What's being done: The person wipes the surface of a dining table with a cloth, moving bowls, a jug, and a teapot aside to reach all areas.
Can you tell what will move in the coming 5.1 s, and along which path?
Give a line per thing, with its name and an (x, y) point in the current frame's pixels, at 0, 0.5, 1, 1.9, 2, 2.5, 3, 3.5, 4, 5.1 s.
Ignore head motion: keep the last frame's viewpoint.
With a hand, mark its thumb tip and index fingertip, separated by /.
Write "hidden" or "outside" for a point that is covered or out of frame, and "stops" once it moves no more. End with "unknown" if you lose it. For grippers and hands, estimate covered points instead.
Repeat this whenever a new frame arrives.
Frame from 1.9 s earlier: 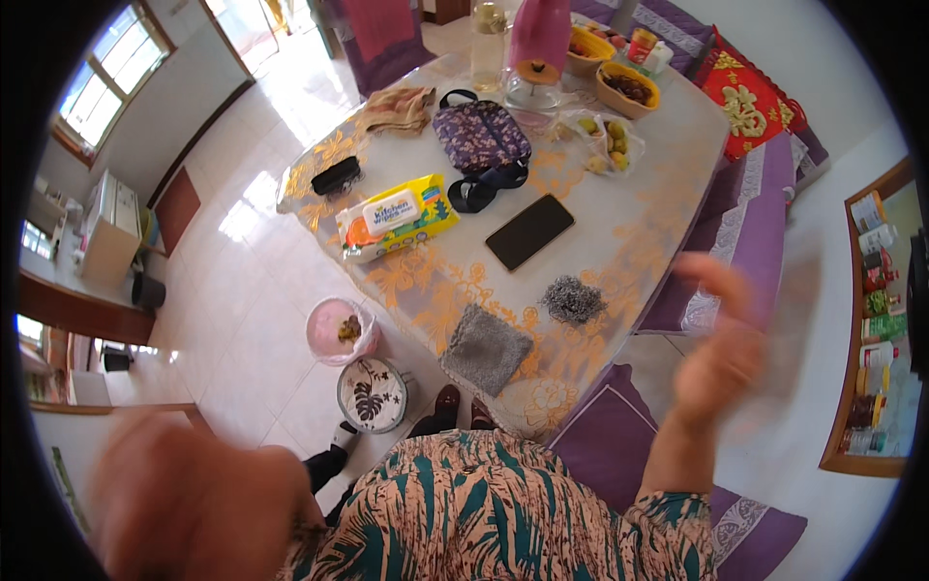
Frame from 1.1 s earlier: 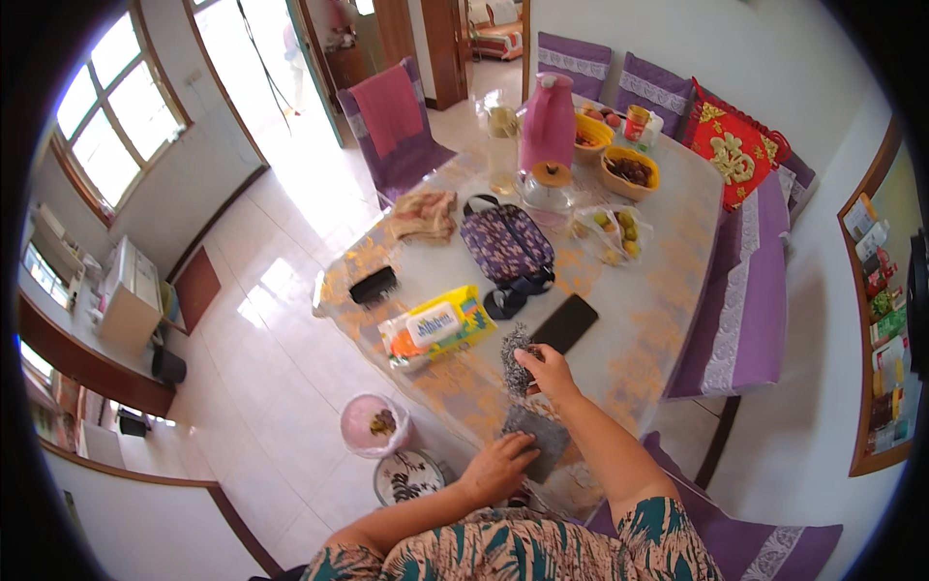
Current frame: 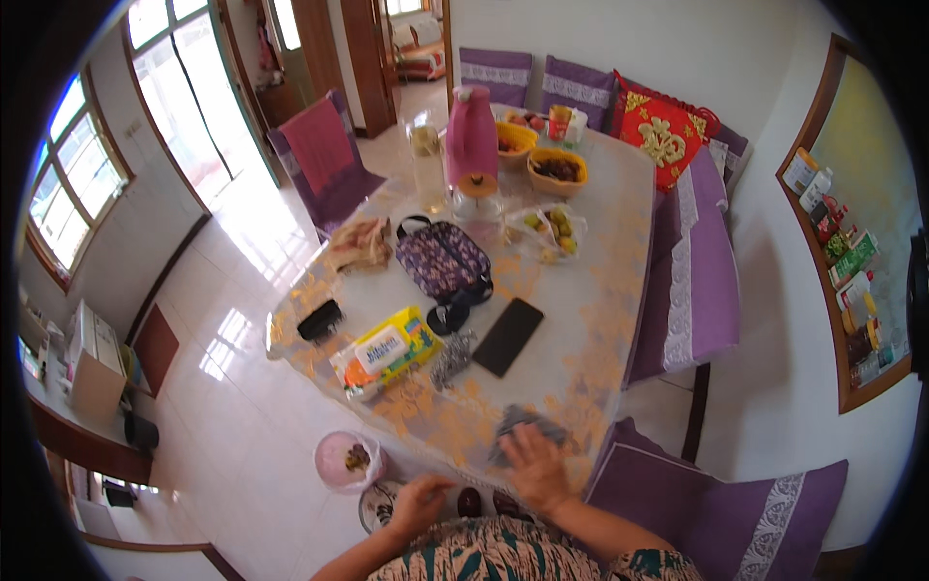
gray cleaning cloth: (525, 433) (518, 436) (544, 378) (585, 375) (604, 326) (516, 333) (522, 307) (596, 292) (594, 331) (610, 508)
black smartphone: (508, 337) (508, 337) (508, 337) (516, 338) (521, 351) (547, 440) (547, 435) (548, 435) (548, 435) (537, 435)
left hand: (447, 491)/(452, 484) (457, 478)/(464, 471) (501, 426)/(500, 395) (511, 380)/(496, 341) (512, 395)/(498, 353) (528, 480)/(514, 431) (534, 471)/(511, 426) (536, 470)/(514, 426) (535, 465)/(515, 421) (412, 276)/(387, 277)
right hand: (522, 463)/(517, 434) (496, 468)/(493, 435) (528, 414)/(527, 381) (579, 411)/(570, 381) (596, 359)/(596, 328) (511, 365)/(496, 336) (510, 339)/(508, 306) (582, 322)/(584, 293) (592, 355)/(586, 329) (634, 473)/(619, 479)

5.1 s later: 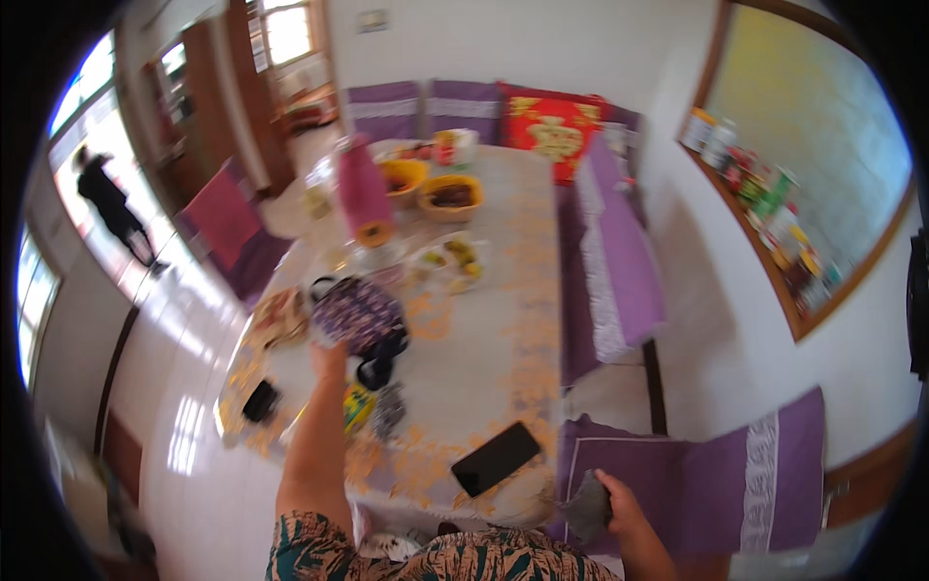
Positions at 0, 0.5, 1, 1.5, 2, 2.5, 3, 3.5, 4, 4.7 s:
gray cleaning cloth: (586, 508) (547, 498) (543, 492) (542, 486) (529, 490) (506, 495) (466, 502) (464, 513) hidden hidden
black smartphone: (495, 458) (495, 458) (502, 460) (502, 462) (472, 483) stops
purple floral bag: (357, 312) (367, 311) (331, 294) (408, 352) (550, 349) (462, 391) (331, 391) (323, 454) (373, 544) (378, 558)
left hand: (347, 336)/(324, 341) (348, 319)/(347, 320) (313, 341)/(322, 330) (380, 396)/(403, 362) (464, 381)/(495, 350) (410, 411)/(442, 396) (299, 424)/(339, 397) (351, 481)/(350, 449) (371, 557)/(352, 516) (386, 552)/(378, 545)
right hand: (602, 470)/(589, 479) (545, 480)/(557, 463) (526, 462)/(549, 447) (530, 463)/(553, 435) (536, 451)/(524, 438) (426, 531)/(409, 524) (423, 489)/(392, 444) (404, 485)/(396, 465) (435, 538)/(419, 525) (518, 467)/(486, 433)

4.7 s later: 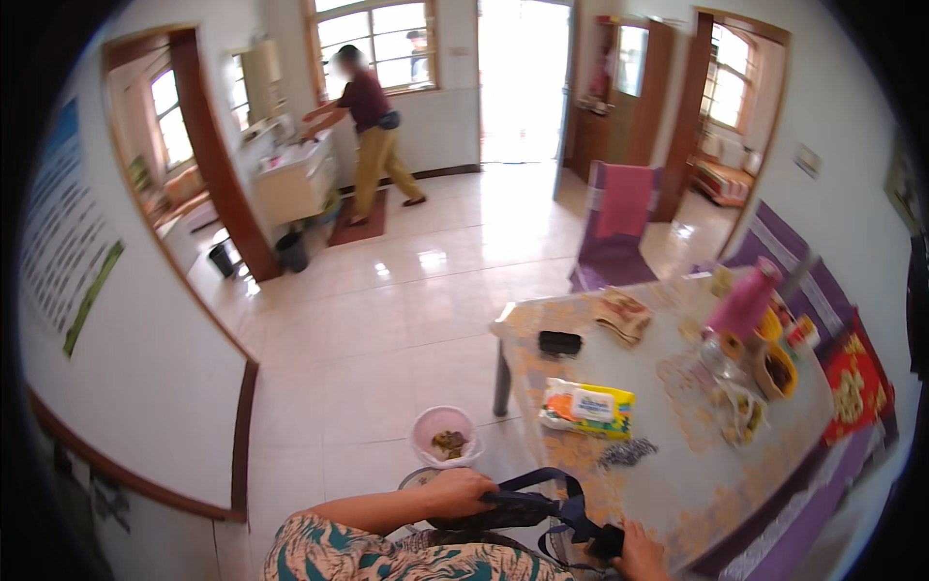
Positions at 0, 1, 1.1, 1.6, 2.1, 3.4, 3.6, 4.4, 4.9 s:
gray cleaning cloth: hidden (674, 576) outside outside outside outside (554, 573) outside (301, 506)
black smartphone: (607, 542) (607, 542) (607, 542) (612, 547) (604, 546) (550, 539) (537, 533) (424, 574) (293, 486)
purple floral bag: (501, 510) (439, 475) (431, 477) (469, 468) (536, 494) (558, 509) (551, 511) (393, 572) (283, 497)
left hand: (491, 509)/(489, 499) (419, 473)/(415, 465) (411, 473)/(409, 465) (439, 456)/(447, 443) (509, 491)/(514, 483) (577, 510)/(556, 503) (576, 517)/(553, 516) outside/(433, 574) (288, 505)/(305, 500)
right hand: (608, 563)/(626, 523) (677, 566)/(680, 533) (679, 570)/(684, 546) (610, 569)/(632, 535) (609, 550)/(621, 530) (579, 548)/(581, 540) (561, 542)/(565, 537) (435, 580)/(441, 573) (297, 481)/(300, 475)

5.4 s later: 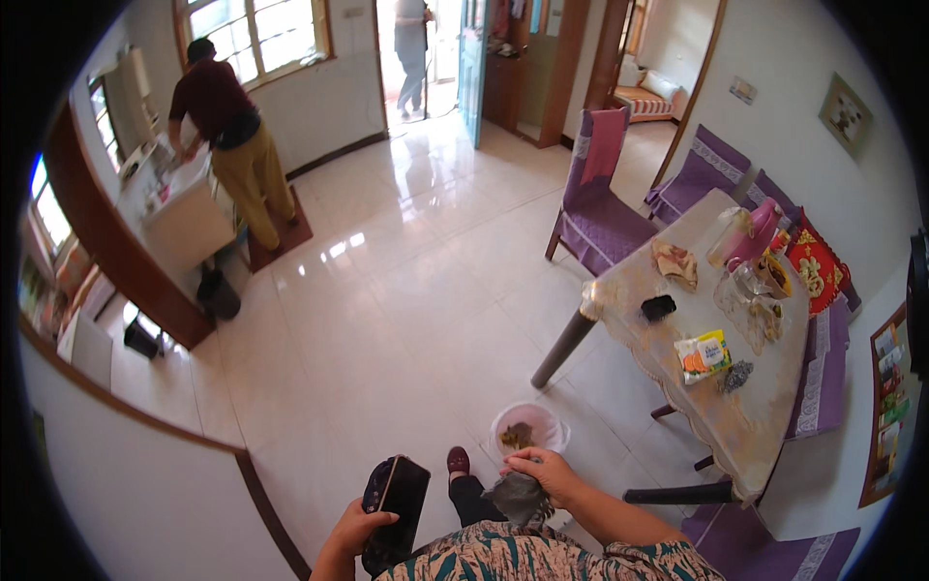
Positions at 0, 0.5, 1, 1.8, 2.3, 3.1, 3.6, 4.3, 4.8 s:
gray cleaning cloth: (517, 497) (490, 318) (547, 236) (617, 115) (631, 140) (638, 133) (651, 151) (644, 154) (681, 182)
black smartphone: (401, 501) (418, 259) (478, 136) (543, 85) (594, 91) (679, 123) (703, 153) (697, 195) (697, 194)
purple floral bag: (389, 520) (404, 269) (466, 144) (535, 87) (587, 91) (672, 121) (698, 151) (693, 192) (695, 194)
left hand: (395, 516)/(397, 505) (402, 290)/(407, 288) (466, 161)/(468, 167) (528, 100)/(532, 103) (583, 104)/(587, 109) (676, 133)/(679, 139) (699, 162)/(702, 166) (687, 198)/(689, 201) (669, 193)/(671, 197)
right hand: (511, 460)/(504, 462) (494, 287)/(490, 291) (562, 222)/(562, 227) (633, 111)/(633, 111) (646, 139)/(648, 140) (651, 136)/(652, 138) (660, 157)/(661, 159) (648, 161)/(647, 163) (682, 178)/(683, 186)

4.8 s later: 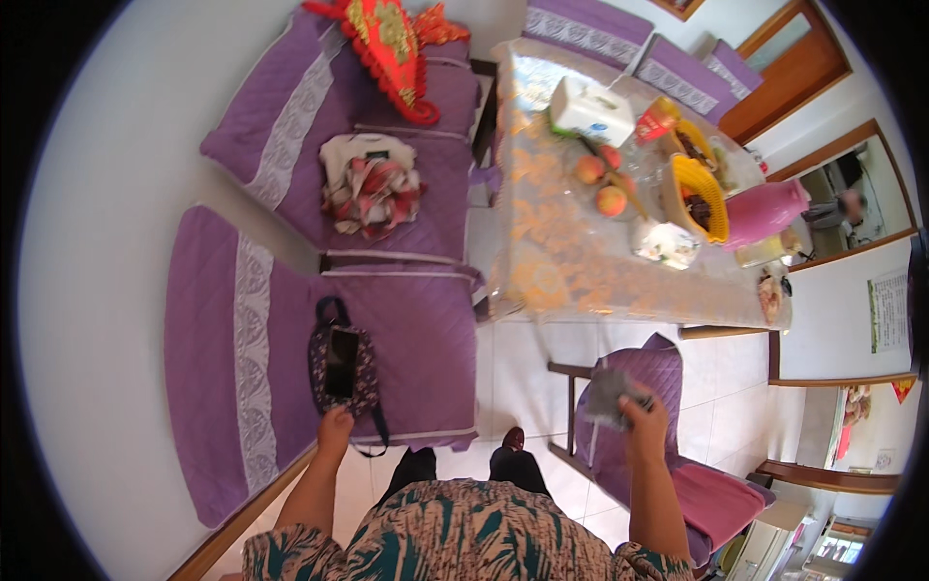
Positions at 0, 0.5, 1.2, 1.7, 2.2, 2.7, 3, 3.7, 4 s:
gray cleaning cloth: (613, 398) (564, 282) (599, 288) (618, 287) (523, 250) (542, 267) (609, 296) (704, 301) (684, 296)
left hand: (351, 419)/(342, 408) (419, 437)/(412, 429) (515, 326)/(512, 301) (517, 310)/(501, 270) (507, 298)/(486, 269) (511, 268)/(498, 243) (559, 230)/(534, 219) (626, 259)/(599, 240) (624, 259)/(604, 251)
right hand: (622, 401)/(629, 385) (553, 314)/(544, 289) (588, 327)/(585, 296) (606, 324)/(605, 289) (526, 289)/(506, 260) (546, 303)/(528, 272) (618, 333)/(602, 306) (685, 307)/(700, 288) (671, 317)/(681, 289)

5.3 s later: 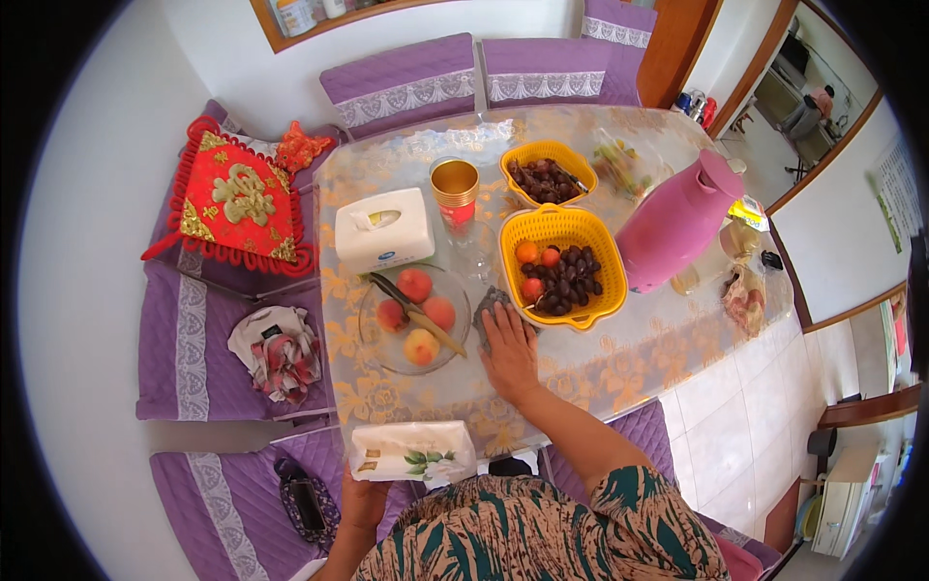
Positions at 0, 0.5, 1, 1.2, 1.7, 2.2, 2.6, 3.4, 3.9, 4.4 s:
gray cleaning cloth: (499, 315) (637, 356) (517, 334) (500, 312) (579, 378) (617, 331) (627, 360) (366, 392) (426, 438) (650, 370)
white tissue pack with flower print: (412, 450) (392, 440) (364, 451) (374, 452) (417, 428) (477, 420) (443, 426) (307, 497) (330, 477) (506, 419)
left hand: (378, 466)/(368, 439) (354, 451)/(353, 426) (332, 466)/(330, 439) (337, 467)/(337, 442) (365, 439)/(366, 413) (416, 431)/(409, 403) (391, 440)/(390, 416) (304, 527)/(294, 503) (325, 502)/(316, 477) (482, 422)/(476, 403)
right hand: (485, 350)/(487, 313) (617, 375)/(634, 346) (495, 368)/(499, 330) (482, 340)/(492, 301) (567, 411)/(563, 378) (601, 360)/(604, 327) (599, 389)/(615, 353) (371, 431)/(344, 405) (451, 472)/(414, 465) (645, 391)/(650, 364)

